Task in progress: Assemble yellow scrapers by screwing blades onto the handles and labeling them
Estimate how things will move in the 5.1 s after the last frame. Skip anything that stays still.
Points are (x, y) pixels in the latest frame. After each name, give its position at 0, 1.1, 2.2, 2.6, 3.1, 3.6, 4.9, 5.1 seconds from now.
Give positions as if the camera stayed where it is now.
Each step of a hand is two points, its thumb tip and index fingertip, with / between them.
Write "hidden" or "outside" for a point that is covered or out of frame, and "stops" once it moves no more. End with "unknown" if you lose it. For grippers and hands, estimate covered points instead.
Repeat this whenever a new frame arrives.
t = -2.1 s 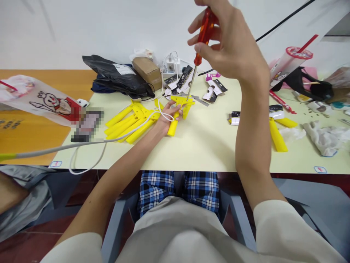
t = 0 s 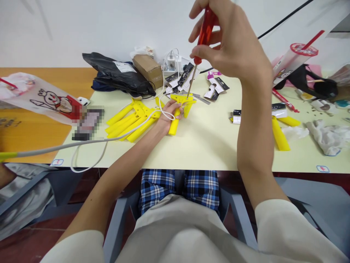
right hand: (200, 57)/(188, 24) (195, 57)/(190, 31) (195, 54)/(192, 21) (191, 55)/(185, 18) (195, 45)/(192, 25) (197, 50)/(186, 26) (197, 53)/(190, 20) (198, 48)/(187, 20)

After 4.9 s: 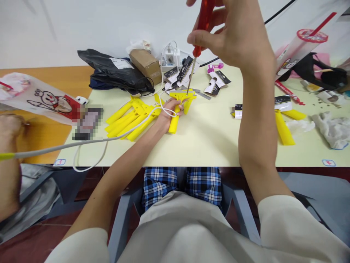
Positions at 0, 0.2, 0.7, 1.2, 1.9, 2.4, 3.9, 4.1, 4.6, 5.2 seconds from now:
red-handled screwdriver: (199, 44) (198, 47) (200, 43) (200, 49) (208, 55) (234, 107) (216, 87) (221, 82) (226, 83) (222, 85)
yellow scraper handle: (177, 113) (176, 114) (177, 113) (177, 113) (177, 112) (174, 87) (186, 97) (185, 96) (185, 111) (183, 114)
metal scraper blade: hidden hidden hidden hidden hidden hidden hidden (191, 82) (193, 88) (193, 90)
left hand: (183, 102)/(174, 103) (184, 102)/(175, 101) (183, 102)/(174, 99) (184, 102)/(173, 100) (182, 98)/(173, 98) (181, 88)/(181, 80) (192, 108)/(195, 100) (192, 96)/(185, 92) (193, 97)/(187, 96) (191, 99)/(189, 98)
right hand: (195, 43)/(188, 6) (197, 37)/(184, 6) (204, 36)/(188, 5) (199, 49)/(189, 27) (208, 53)/(208, 49) (237, 113)/(239, 118) (204, 93)/(209, 98) (207, 89)/(213, 96) (207, 90)/(217, 94) (202, 95)/(215, 96)

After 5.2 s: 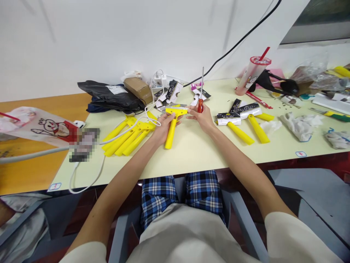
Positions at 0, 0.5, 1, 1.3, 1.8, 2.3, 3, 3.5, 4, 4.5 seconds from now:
red-handled screwdriver: (201, 100) (202, 99) (206, 94) (208, 91) (206, 93) (205, 94) (202, 95) (196, 100) stops
right hand: (186, 109)/(197, 109) (187, 109)/(198, 108) (189, 107)/(201, 105) (191, 105)/(202, 103) (188, 105)/(201, 103) (188, 107)/(201, 105) (187, 111)/(201, 107) (183, 114)/(195, 112) stops

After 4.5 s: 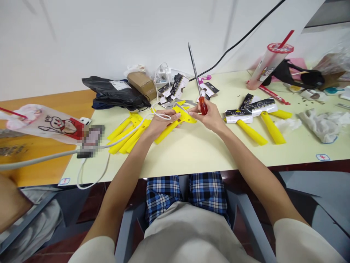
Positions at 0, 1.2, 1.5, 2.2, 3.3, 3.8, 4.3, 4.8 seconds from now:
yellow scraper handle: (172, 126) (172, 124) (172, 123) (177, 115) (171, 121) (172, 121) (173, 122) (174, 125)
metal scraper blade: (187, 109) (191, 105) (192, 104) (193, 100) (193, 101) (192, 102) (190, 104) (188, 107)
left hand: (182, 116)/(182, 116) (182, 111)/(179, 111) (182, 110)/(179, 110) (183, 114)/(177, 113) (175, 105)/(171, 107) (176, 107)/(173, 108) (180, 110)/(178, 110) (182, 112)/(180, 111)
right hand: (187, 112)/(200, 110) (190, 110)/(201, 110) (188, 109)/(200, 111) (196, 104)/(199, 105) (196, 105)/(200, 109) (195, 105)/(199, 108) (192, 109)/(202, 114) (190, 110)/(195, 114)

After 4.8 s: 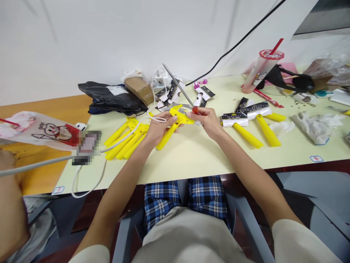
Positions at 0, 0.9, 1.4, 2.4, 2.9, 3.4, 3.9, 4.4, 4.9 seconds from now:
yellow scraper handle: (171, 129) (172, 131) (172, 131) (162, 130) (160, 133) (167, 128) (165, 125) (169, 129) (171, 129)
left hand: (179, 117)/(177, 116) (181, 120)/(180, 117) (180, 120)/(179, 117) (160, 109)/(163, 109) (154, 112)/(158, 117) (164, 112)/(169, 108) (165, 109)/(166, 109) (170, 111)/(171, 113) (173, 112)/(173, 113)

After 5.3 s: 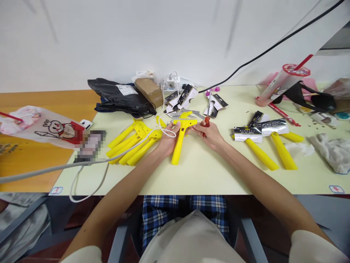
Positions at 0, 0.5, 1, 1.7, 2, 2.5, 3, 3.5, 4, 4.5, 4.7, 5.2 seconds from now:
red-handled screwdriver: (207, 118) (207, 117) (208, 117) (212, 114) (211, 115) (213, 113) (217, 112) (219, 101) (227, 114) (230, 115) (228, 115) (242, 85)
yellow scraper handle: (180, 140) (178, 139) (178, 141) (184, 141) (180, 142) (179, 140) (178, 139) (171, 131) (176, 136) stops
left hand: (184, 122)/(182, 119) (184, 122)/(180, 121) (182, 123)/(182, 124) (185, 125)/(184, 121) (185, 124)/(183, 125) (185, 124)/(180, 125) (186, 124)/(180, 118) (173, 112)/(170, 116) (179, 118)/(174, 122) (176, 117)/(170, 121) (178, 118)/(171, 122) (180, 119)/(173, 122)
right hand: (193, 126)/(205, 125) (195, 121)/(203, 125) (193, 122)/(204, 126) (194, 122)/(207, 125) (194, 123)/(205, 123) (195, 124)/(207, 122) (199, 123)/(210, 122) (219, 105)/(216, 107) (242, 102)/(237, 111) (245, 100)/(243, 110) (243, 100)/(241, 110) (266, 59)/(261, 73)

